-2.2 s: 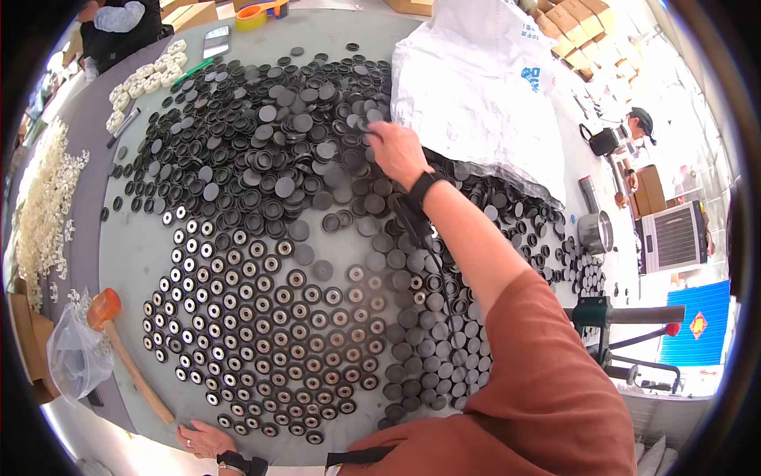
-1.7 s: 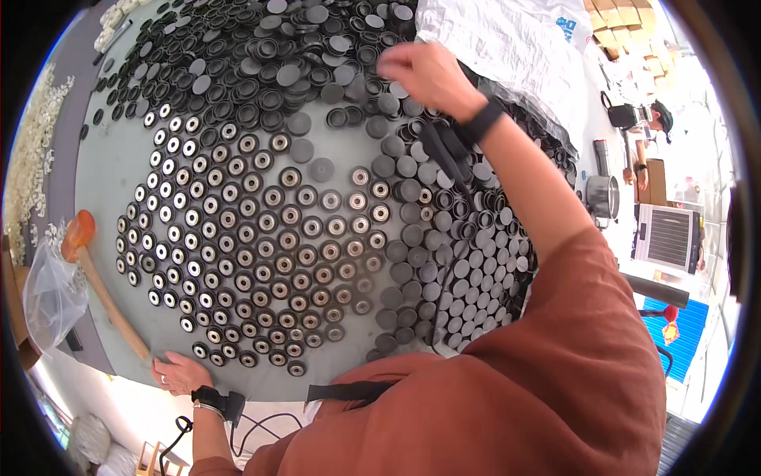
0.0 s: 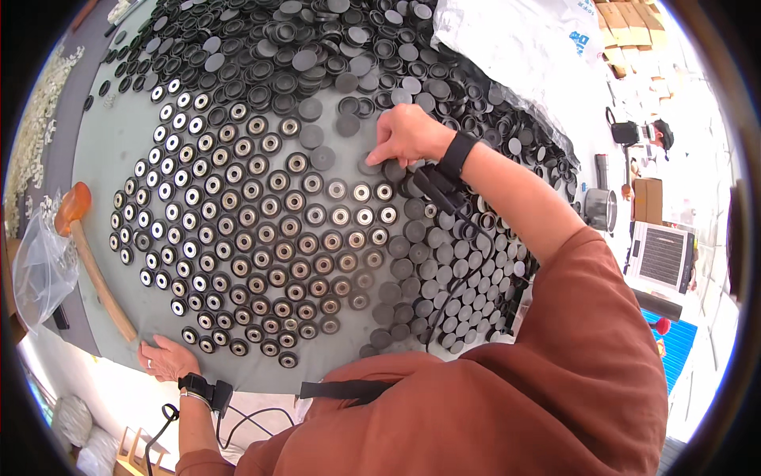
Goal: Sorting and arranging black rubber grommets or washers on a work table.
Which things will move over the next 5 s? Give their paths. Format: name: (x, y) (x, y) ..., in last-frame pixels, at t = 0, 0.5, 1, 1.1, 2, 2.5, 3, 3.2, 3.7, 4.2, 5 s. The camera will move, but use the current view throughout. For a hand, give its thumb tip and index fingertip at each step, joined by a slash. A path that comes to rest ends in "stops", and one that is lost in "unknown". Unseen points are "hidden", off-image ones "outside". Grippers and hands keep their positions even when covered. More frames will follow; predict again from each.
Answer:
black round cap: (347, 125) (347, 125) (355, 109) (357, 115) (383, 192) (381, 193) (382, 197) (384, 194) hidden hidden (388, 242)
black disc with metal insert: (384, 190) (384, 190) (384, 190) (384, 190) hidden hidden hidden hidden hidden hidden (383, 242)
left hand: (155, 337)/(142, 343) (156, 331)/(143, 338) (158, 331)/(144, 339) (157, 332)/(143, 339) (153, 331)/(140, 339) (153, 331)/(141, 338) (152, 332)/(140, 339) (152, 333)/(139, 340) (152, 333)/(138, 341) (154, 333)/(142, 341) (126, 365)/(122, 353)
right hand: (373, 163)/(392, 152) (375, 166)/(400, 150) (366, 121)/(355, 111) (360, 123)/(354, 110) (401, 219)/(394, 194) (400, 218)/(396, 196) (395, 223)/(379, 204) (398, 217)/(382, 199) (378, 228)/(384, 198) (372, 220)/(376, 204) (400, 238)/(386, 246)

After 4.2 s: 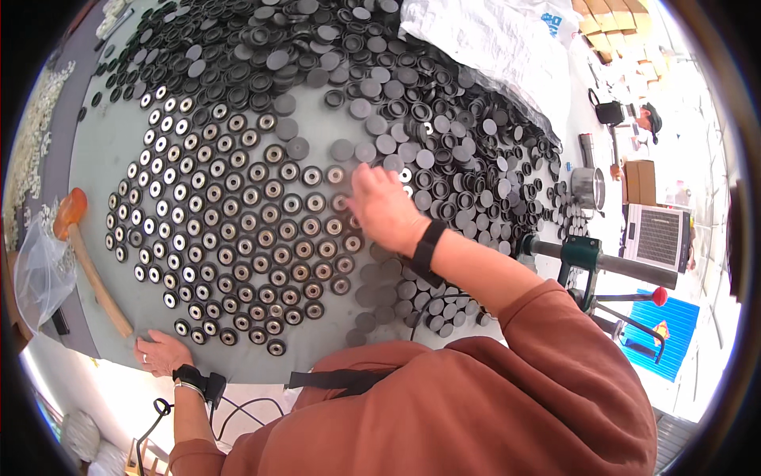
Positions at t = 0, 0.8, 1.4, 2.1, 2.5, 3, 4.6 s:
black round cap: hidden (361, 222) (361, 340) (342, 371) (344, 371) (348, 369) (353, 322)
black disc with metal insert: hidden (357, 225) (328, 350) (327, 377) (336, 380) (347, 382) (354, 332)
left hand: (150, 332)/(139, 341) (121, 360)/(118, 350) (345, 365)/(321, 332) (340, 403)/(318, 370) (351, 401)/(333, 373) (374, 401)/(359, 364) (346, 337)/(354, 337)
right hand: (349, 205)/(353, 189) (369, 215)/(357, 224) (358, 357)/(347, 346) (359, 400)/(333, 364) (358, 402)/(338, 376) (381, 397)/(357, 383) (378, 350)/(373, 348)

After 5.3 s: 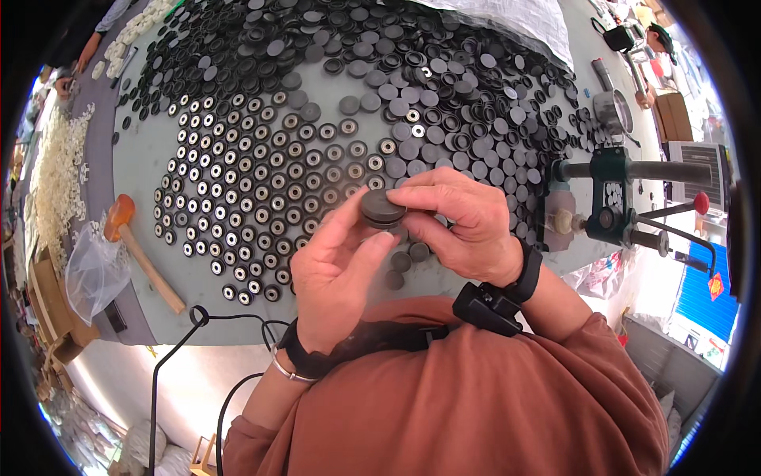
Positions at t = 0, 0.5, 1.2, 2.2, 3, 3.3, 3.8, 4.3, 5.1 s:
white woven sack: (514, 17) (514, 17) outside outside outside outside stops
black round cap: (382, 205) (391, 175) hidden hidden hidden hidden hidden hidden hidden
black disc with metal insert: (382, 217) (391, 180) hidden hidden hidden hidden hidden hidden hidden
bunch of black caps: hidden hidden hidden (472, 23) (438, 39) (381, 38) (315, 81) (339, 88) (339, 88)
left hand: (378, 236)/(369, 187) (355, 224)/(345, 200) (259, 69)/(277, 62) outside (423, 27)/(414, 1) (364, 43)/(371, 10) (282, 100)/(285, 49) (181, 313)/(167, 313) (192, 312)/(178, 320)
right hand: (407, 218)/(394, 196) (397, 192)/(384, 164) (517, 51)/(516, 47) (541, 24)/(544, 16) (467, 19)/(465, 22) (399, 6)/(402, 5) (354, 102)/(338, 65) (403, 114)/(404, 102) (358, 60)/(369, 59)

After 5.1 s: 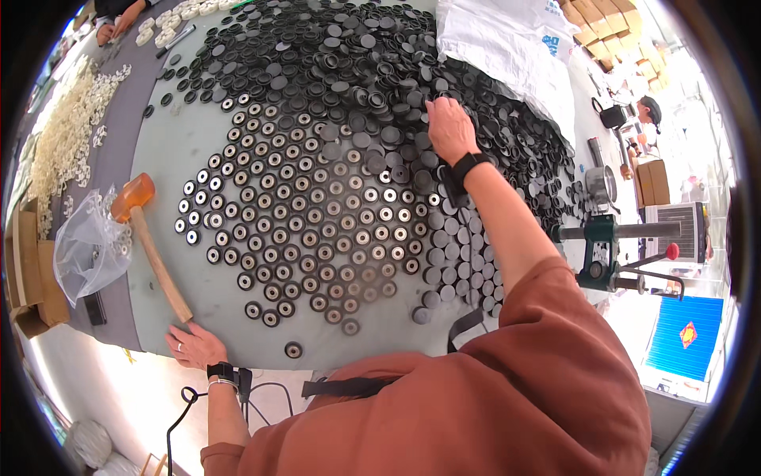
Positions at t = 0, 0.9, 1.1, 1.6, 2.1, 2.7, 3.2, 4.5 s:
black round cap: (332, 151) (332, 151) (316, 146) (335, 125) hidden hidden hidden hidden
black round cap: hidden hidden hidden hidden (358, 120) (337, 117) (352, 128) (368, 142)
right hand: (421, 116)/(429, 117) (377, 104)/(371, 114) (318, 131)/(318, 138) (340, 100)/(337, 120) (362, 113)/(362, 119) (347, 126)/(345, 121) (357, 124)/(355, 119) (282, 159)/(284, 147)

